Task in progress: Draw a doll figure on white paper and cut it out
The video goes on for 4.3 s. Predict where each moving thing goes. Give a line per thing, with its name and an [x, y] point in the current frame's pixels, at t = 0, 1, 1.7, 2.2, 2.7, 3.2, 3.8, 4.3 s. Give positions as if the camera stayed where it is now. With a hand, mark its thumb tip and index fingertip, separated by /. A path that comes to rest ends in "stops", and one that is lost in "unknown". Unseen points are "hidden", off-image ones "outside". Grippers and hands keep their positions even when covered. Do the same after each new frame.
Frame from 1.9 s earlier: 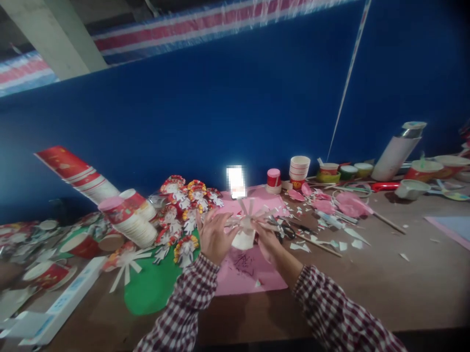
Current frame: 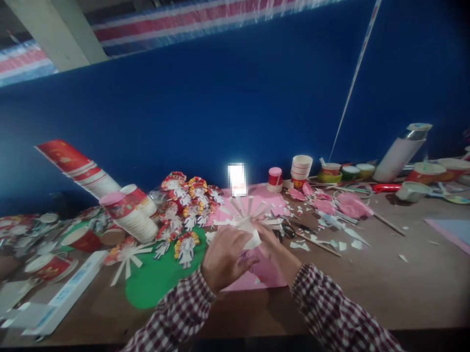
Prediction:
red and white paper cup cut into radial strips: [246, 224] [239, 220] [221, 219] [224, 232] [225, 241] [228, 245] [230, 249] [230, 249]
left hand: [252, 255]/[254, 236] [229, 234]/[231, 225] [223, 233]/[223, 225] [228, 244]/[227, 236] [226, 265]/[231, 255] [231, 264]/[231, 247] [233, 273]/[236, 256] [236, 276]/[237, 259]
right hand: [250, 221]/[247, 224] [253, 217]/[242, 218] [238, 236]/[236, 236] [234, 242]/[231, 230] [237, 251]/[235, 245] [241, 261]/[240, 257] [241, 260]/[245, 263] [237, 260]/[236, 262]

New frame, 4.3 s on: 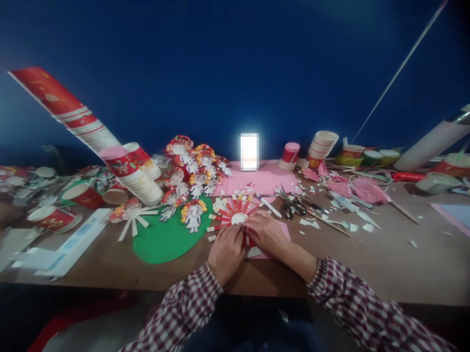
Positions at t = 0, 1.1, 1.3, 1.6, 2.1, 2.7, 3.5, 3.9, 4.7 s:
left hand: [244, 244]/[246, 229] [239, 241]/[233, 229] [238, 241]/[234, 230] [238, 240]/[233, 230] [242, 238]/[239, 225] [241, 238]/[242, 228] [242, 239]/[241, 227] [241, 238]/[240, 226] [240, 238]/[235, 232]
right hand: [246, 230]/[245, 232] [247, 233]/[240, 230] [246, 233]/[239, 230] [245, 234]/[240, 232] [246, 235]/[244, 215] [245, 234]/[243, 223] [245, 233]/[239, 218] [246, 233]/[243, 226] [246, 234]/[246, 230]

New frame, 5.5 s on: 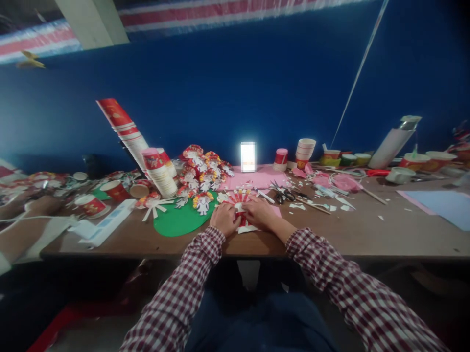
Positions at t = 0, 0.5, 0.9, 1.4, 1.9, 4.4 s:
red and white paper cup cut into radial strips: [239, 207] [239, 207] [239, 207] [241, 207] [241, 208] [245, 197]
right hand: [245, 213]/[243, 210] [245, 213]/[243, 210] [244, 213]/[242, 209] [247, 207]/[241, 201] [252, 205]/[247, 202] [245, 191]/[243, 180]

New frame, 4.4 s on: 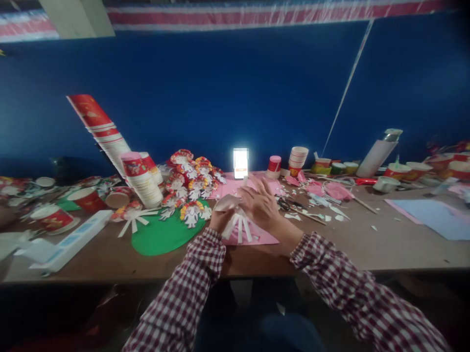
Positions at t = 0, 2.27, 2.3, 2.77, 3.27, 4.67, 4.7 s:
red and white paper cup cut into radial strips: [239, 209] [242, 187] [242, 187] [238, 192] stops

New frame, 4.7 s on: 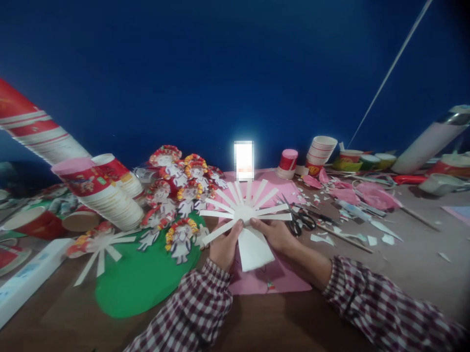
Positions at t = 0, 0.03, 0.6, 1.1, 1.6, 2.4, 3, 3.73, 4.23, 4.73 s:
red and white paper cup cut into radial strips: [245, 214] [244, 214] [244, 213] [245, 216] [242, 217] [242, 217] [240, 220] [238, 219] [237, 217] [234, 215]
right hand: [250, 219]/[247, 226] [249, 219]/[247, 226] [247, 223]/[243, 221] [247, 221]/[243, 227] [243, 228]/[243, 234] [243, 230]/[241, 238] [242, 235]/[243, 242] [241, 232]/[241, 237] stops

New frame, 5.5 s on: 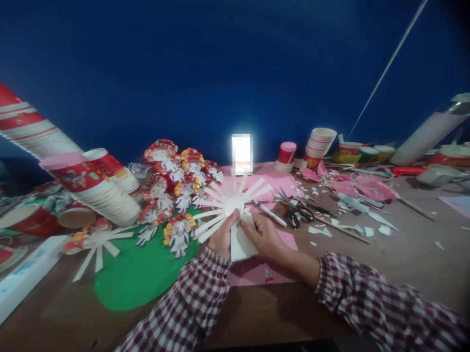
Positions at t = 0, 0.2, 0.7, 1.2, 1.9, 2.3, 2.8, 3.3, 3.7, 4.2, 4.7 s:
left hand: [239, 209]/[242, 212] [236, 210]/[241, 217] [237, 208]/[245, 215] [241, 214]/[244, 215] [246, 217]/[242, 215] [240, 214]/[238, 214] [240, 213]/[239, 217] [239, 213]/[240, 213] [240, 213]/[241, 212] [238, 208]/[243, 216] [246, 221]/[244, 216]
right hand: [241, 222]/[244, 228] [240, 223]/[243, 231] [240, 224]/[243, 233] [246, 219]/[244, 223] [245, 218]/[244, 217] [246, 218]/[246, 221] [248, 219]/[246, 222] [246, 221]/[247, 228] [244, 222]/[247, 231] [243, 223]/[246, 232] [249, 217]/[251, 228]

